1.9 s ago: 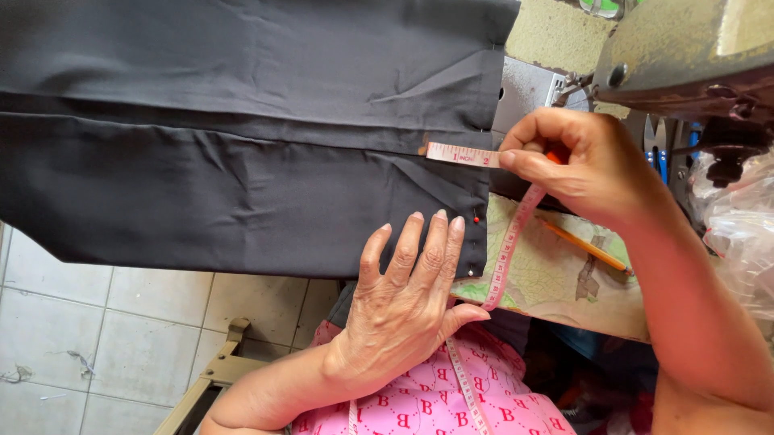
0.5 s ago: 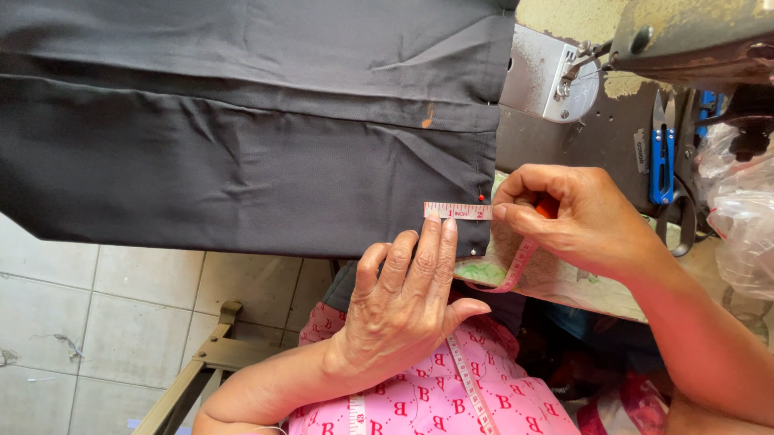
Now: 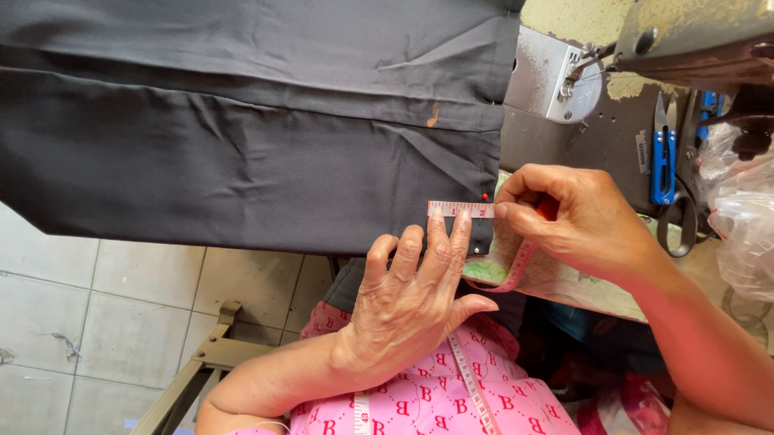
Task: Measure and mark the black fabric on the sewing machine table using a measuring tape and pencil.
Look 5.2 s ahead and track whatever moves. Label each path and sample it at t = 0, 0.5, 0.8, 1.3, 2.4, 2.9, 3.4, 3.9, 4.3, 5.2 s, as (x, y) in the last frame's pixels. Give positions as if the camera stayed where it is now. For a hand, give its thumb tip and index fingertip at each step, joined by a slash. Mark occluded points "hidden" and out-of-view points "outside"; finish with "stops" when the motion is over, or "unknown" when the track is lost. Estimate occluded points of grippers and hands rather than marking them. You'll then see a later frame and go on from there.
pink measuring tape: (524, 254) (532, 231) (529, 241) (513, 274) (533, 229) (528, 250) (528, 260) (530, 262) (529, 261) (534, 252)
red-orange tailor's chalk: (547, 208) (571, 169) (531, 187) (497, 196) hidden (558, 209) (555, 216) (552, 224) (554, 222) (562, 199)
left hand: (500, 302)/(464, 216) (493, 299)/(464, 214) (492, 297)/(463, 214) (494, 296)/(462, 212) (494, 292)/(464, 209) (493, 293)/(465, 207) (485, 297)/(452, 241) (469, 280)/(456, 242) (473, 284)/(454, 235) (482, 291)/(462, 237)
right hand: (500, 210)/(502, 220) (555, 179)/(544, 151) (511, 195)/(518, 175) (492, 197)/(492, 188) (553, 179)/(567, 182) (507, 206)/(505, 207) (515, 232)/(515, 235) (500, 227)/(505, 240) (506, 228)/(506, 240) (545, 204)/(533, 180)

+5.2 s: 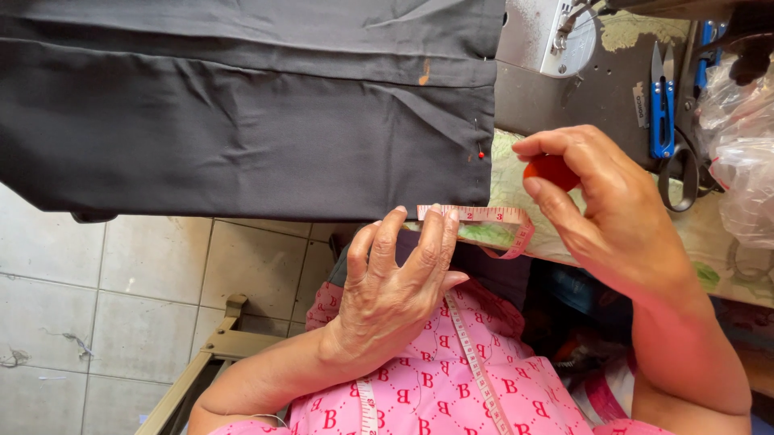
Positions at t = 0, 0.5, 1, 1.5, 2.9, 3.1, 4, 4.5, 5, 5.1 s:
pink measuring tape: (524, 227) (491, 213) (525, 223) (520, 237) (521, 171) stops
red-orange tailor's chalk: (550, 172) (522, 192) (537, 198) (552, 203) (577, 105) (568, 102) stops
left hand: (473, 270)/(451, 217) (473, 268)/(453, 213) (473, 271)/(452, 218) (473, 267)/(457, 217) (492, 213)/(441, 133) (490, 210)/(438, 127) (489, 228)/(455, 118) (491, 229)/(458, 117) stops
right hand: (533, 178)/(520, 154) (501, 190)/(492, 180) (551, 198)/(533, 204) (507, 206)/(504, 215) (526, 116)/(530, 124) (518, 111)/(525, 123) stops

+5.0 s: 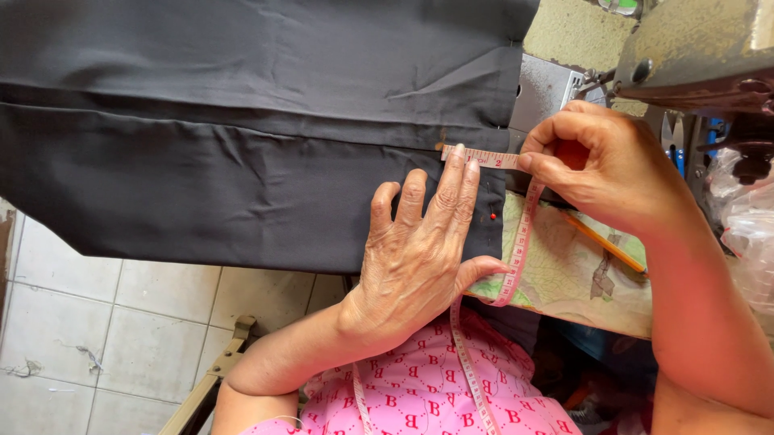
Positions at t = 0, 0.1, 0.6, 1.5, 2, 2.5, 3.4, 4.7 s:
left hand: (505, 268)/(474, 160) (502, 269)/(474, 159) (503, 268)/(472, 158) (514, 254)/(487, 151) (515, 258)/(488, 153) (517, 263)/(485, 155) (513, 265)/(482, 156) (507, 263)/(488, 159)
right hand: (528, 159)/(532, 171) (527, 158)/(533, 170) (531, 157)/(536, 169) (516, 157)/(519, 163) (512, 154)/(521, 166) (511, 151)/(517, 160) (516, 153)/(523, 161) (515, 158)/(517, 163)

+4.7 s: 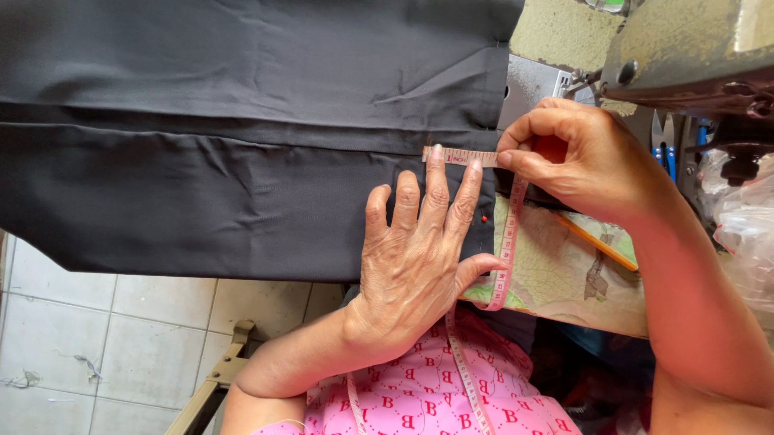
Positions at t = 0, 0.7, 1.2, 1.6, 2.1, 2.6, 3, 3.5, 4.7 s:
left hand: (499, 265)/(476, 162) (500, 263)/(475, 162) (500, 264)/(475, 161) (500, 270)/(473, 165) (498, 272)/(452, 165) (498, 270)/(454, 163) (506, 262)/(464, 161) (501, 265)/(457, 162) (494, 271)/(452, 163)

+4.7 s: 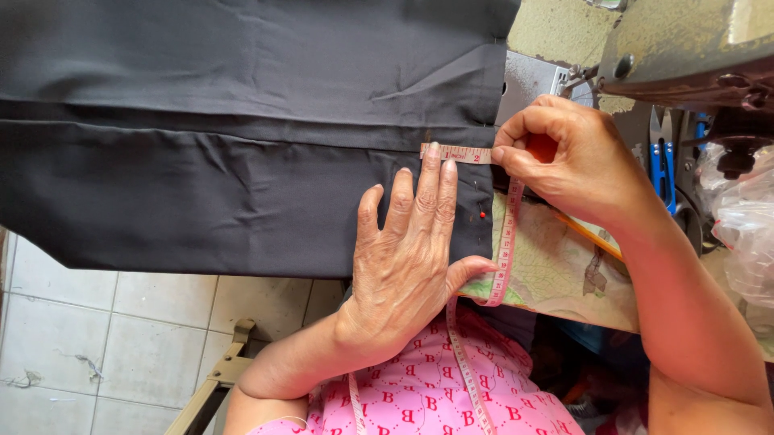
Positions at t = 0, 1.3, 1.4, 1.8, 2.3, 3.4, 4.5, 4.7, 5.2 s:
pink measuring tape: (512, 211) (514, 239) (514, 240) (512, 240) (512, 241) (512, 209) stops
red-orange tailor's chalk: (541, 146) (544, 182) (544, 182) (543, 182) (541, 183) (553, 144) (548, 144) (546, 144) (521, 143)
left hand: (491, 268)/(449, 159) (488, 288)/(445, 227) (489, 288)/(446, 228) (496, 290)/(450, 216) (498, 291)/(461, 202) (513, 284)/(455, 194) (508, 255)/(458, 147) stops
right hand: (506, 153)/(505, 165) (500, 196)/(503, 206) (500, 196)/(503, 206) (501, 196)/(503, 207) (497, 196)/(502, 206) (510, 152)/(510, 163) (505, 154)/(508, 165) (505, 154)/(509, 166) (501, 148)/(508, 134)

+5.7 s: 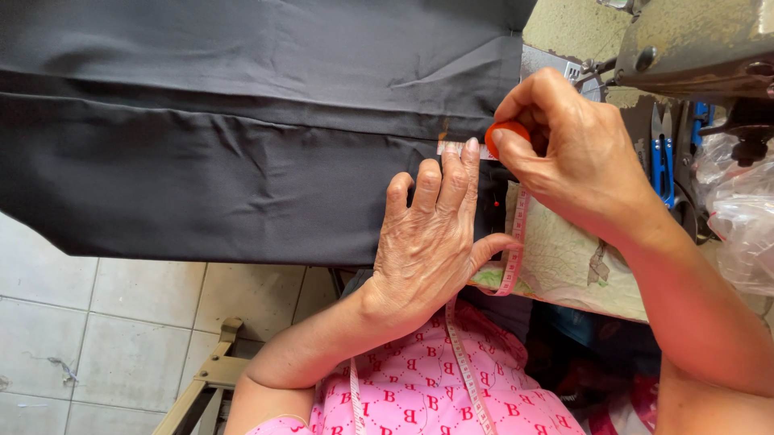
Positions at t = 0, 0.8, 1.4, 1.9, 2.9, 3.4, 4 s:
red-orange tailor's chalk: (505, 134) (505, 129) (582, 149) (566, 150) (572, 146) (567, 150) (565, 151)
left hand: (516, 243)/(469, 143) (512, 237)/(469, 142) (516, 236)/(473, 139) (509, 253)/(475, 149) (502, 248)/(455, 180) (503, 251)/(464, 156) (502, 252)/(460, 155)
right hand: (507, 139)/(506, 127) (498, 124)/(496, 115) (524, 149)/(529, 130) (517, 148)/(515, 158) (528, 141)/(524, 152) (522, 146)/(519, 156) (519, 147)/(515, 158)

